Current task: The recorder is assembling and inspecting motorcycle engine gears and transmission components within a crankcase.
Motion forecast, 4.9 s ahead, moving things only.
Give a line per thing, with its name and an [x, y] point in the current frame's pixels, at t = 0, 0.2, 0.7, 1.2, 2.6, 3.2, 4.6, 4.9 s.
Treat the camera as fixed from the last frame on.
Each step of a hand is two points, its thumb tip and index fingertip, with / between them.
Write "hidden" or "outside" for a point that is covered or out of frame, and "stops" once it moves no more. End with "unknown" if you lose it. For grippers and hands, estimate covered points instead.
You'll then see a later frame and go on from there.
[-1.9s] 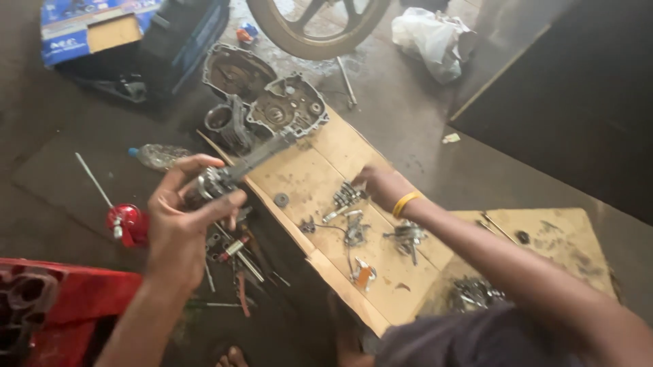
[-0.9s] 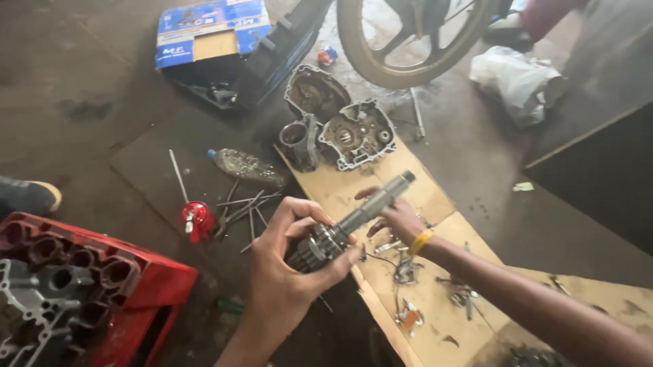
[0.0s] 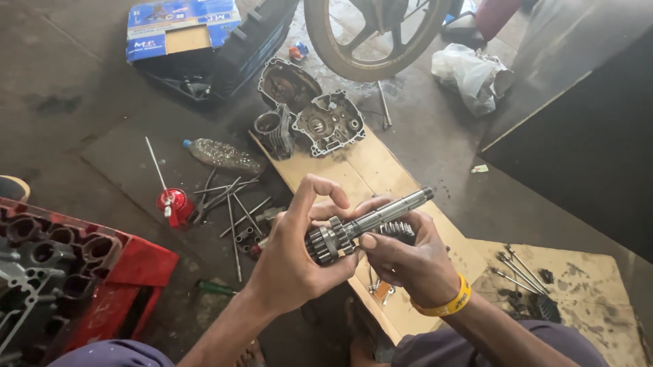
long splined transmission shaft with gears: [362, 224] [364, 226] [337, 213] [342, 230] [361, 195] [371, 199] stops
small steel spur gear: [396, 232] [397, 234] [396, 217] [406, 202] [354, 203] [356, 207] [377, 198] [374, 203]
left hand: [358, 254]/[338, 202] [358, 254]/[342, 204] [337, 243]/[317, 196] [339, 256]/[327, 223] [373, 240]/[347, 175] [377, 219]/[344, 179] [367, 213]/[348, 185] [345, 195]/[341, 190]
right hand: [365, 238]/[356, 221] [365, 242]/[357, 222] [455, 178]/[377, 172] [486, 165]/[382, 155] [399, 177]/[390, 169] [398, 185]/[393, 173] [431, 171]/[416, 169] [428, 176]/[412, 171]

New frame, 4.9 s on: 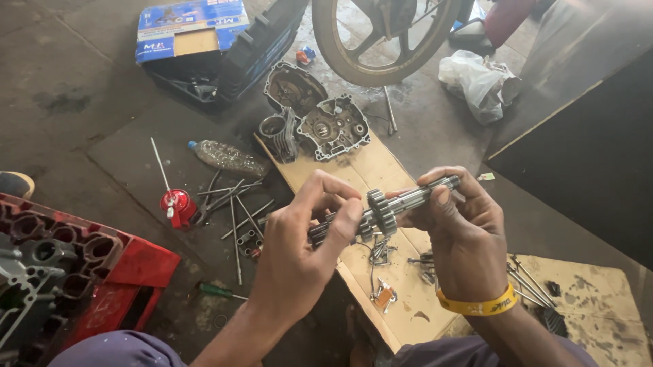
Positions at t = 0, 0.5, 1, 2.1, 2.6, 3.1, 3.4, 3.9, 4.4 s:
long splined transmission shaft with gears: [383, 212] [386, 208] [381, 212] [382, 212] [381, 221] [369, 212] [400, 200] [442, 161] [467, 158]
small steel spur gear: [382, 212] [388, 206] [381, 212] [387, 208] [373, 223] [359, 213] [387, 204] [432, 165] [458, 159]
left hand: [354, 205]/[350, 199] [382, 238]/[355, 192] [385, 238]/[361, 197] [372, 245]/[359, 204] [368, 254]/[353, 195] [357, 237]/[345, 183] [369, 238]/[364, 184] [335, 240]/[344, 214] [338, 215]/[360, 201]
right hand: [440, 186]/[423, 180] [445, 183]/[430, 179] [438, 187]/[421, 184] [393, 241]/[389, 187] [378, 260]/[373, 198] [402, 213]/[392, 190] [416, 194]/[411, 176] [449, 158]/[450, 143] [480, 153]/[478, 142]

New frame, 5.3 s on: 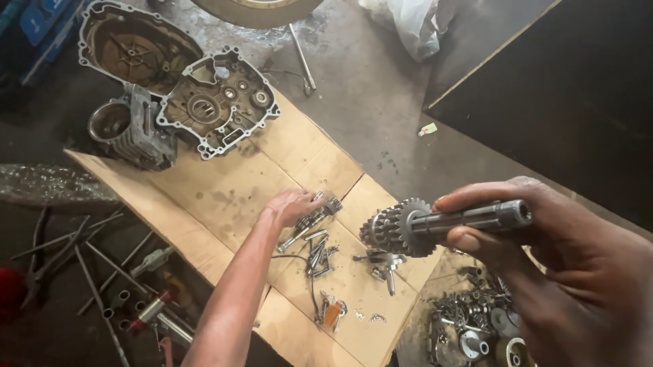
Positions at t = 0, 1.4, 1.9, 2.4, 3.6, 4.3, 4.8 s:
long splined transmission shaft with gears: [434, 224] outside outside hidden outside outside outside
small steel spur gear: [415, 227] [293, 323] hidden hidden hidden hidden hidden
left hand: [298, 208]/[326, 197] outside unknown
right hand: [460, 230]/[450, 211] [324, 302]/[317, 272] outside unknown

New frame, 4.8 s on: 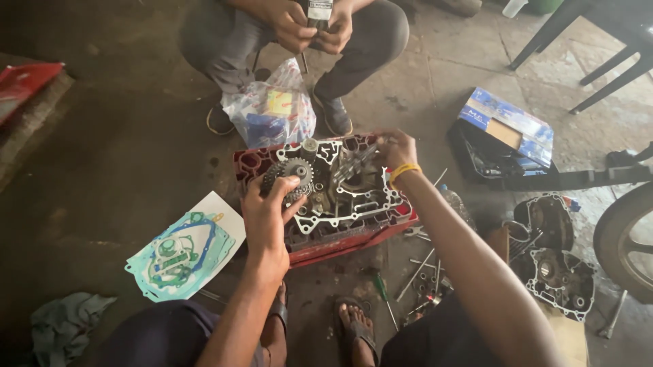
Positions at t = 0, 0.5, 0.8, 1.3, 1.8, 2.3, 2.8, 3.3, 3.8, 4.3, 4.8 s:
long splined transmission shaft with gears: [359, 163] [372, 162] [368, 164] [369, 154] stops
short transmission shaft with large gear cluster: [291, 180] [285, 184] [290, 186] [292, 185] [305, 175] [303, 180] [308, 184] [320, 184] [348, 150] [327, 152] [302, 164]
left hand: [291, 182]/[284, 174] [289, 185]/[281, 178] [292, 187]/[283, 179] [294, 185]/[288, 174] [303, 160]/[307, 168] [296, 168]/[304, 172] [305, 174]/[310, 179] [320, 167]/[323, 176] [317, 125]/[327, 141] [286, 139]/[292, 143] [293, 158]/[290, 159]
right hand: [378, 140]/[375, 132] [396, 142]/[394, 135] [394, 142]/[391, 138] [414, 129]/[412, 118] [324, 166]/[319, 159] [324, 168]/[318, 174] [331, 165]/[315, 172] [344, 166]/[330, 169] [379, 132]/[342, 139] [353, 134]/[331, 144] [320, 148]/[308, 152]

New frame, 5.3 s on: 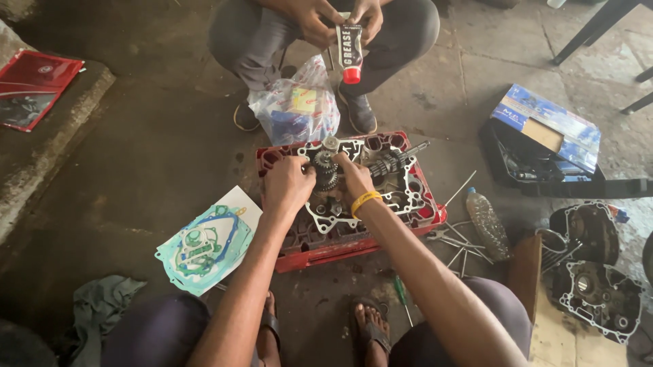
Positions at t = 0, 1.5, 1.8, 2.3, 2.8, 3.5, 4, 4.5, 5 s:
long splined transmission shaft with gears: [396, 160] [396, 160] [396, 160] [396, 160] [396, 160] [396, 160] [391, 166] [386, 164] [357, 154]
left hand: [312, 166]/[308, 166] [320, 170]/[311, 164] [325, 188]/[316, 159] [317, 187]/[317, 166] [317, 174]/[316, 173] [317, 177]/[318, 170] [316, 172]/[315, 156] [311, 168]/[309, 155] [310, 170]/[296, 165]
right hand: [340, 153]/[330, 160] [339, 155]/[334, 158] [332, 162]/[331, 164] [332, 165]/[326, 167] [338, 181]/[327, 168] [337, 182]/[339, 171] [422, 147]/[425, 156] [412, 135]/[413, 142] [368, 135]/[367, 128]

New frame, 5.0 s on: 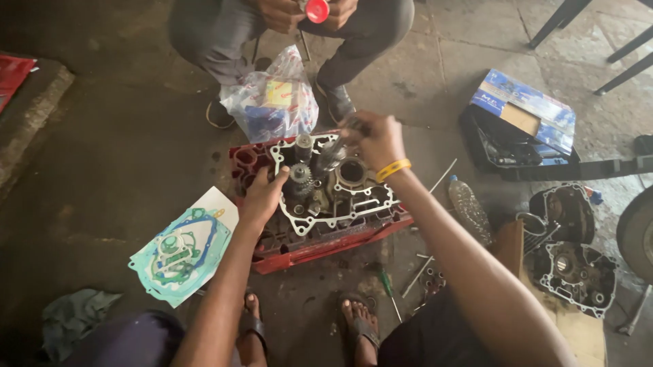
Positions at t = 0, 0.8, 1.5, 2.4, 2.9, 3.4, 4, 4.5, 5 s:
long splined transmission shaft with gears: [336, 150] [321, 165] [318, 168] [317, 172] [314, 168] stops
short transmission shaft with large gear cluster: [300, 179] [300, 179] [297, 175] [296, 178] [287, 171] [284, 171] [298, 184] stops
left hand: [288, 170]/[274, 165] [284, 169]/[278, 176] [302, 186]/[294, 157] [295, 189]/[286, 163] [288, 194]/[277, 154] [286, 197]/[272, 149] [282, 176]/[260, 152] [294, 177]/[293, 175] [286, 176]/[287, 171]
right hand: [345, 130]/[344, 122] [321, 159]/[319, 143] [321, 157]/[318, 150] [317, 155]/[315, 148] [355, 142]/[348, 125] [394, 147]/[379, 139] [338, 150]/[329, 133] [498, 162]/[487, 148] outside

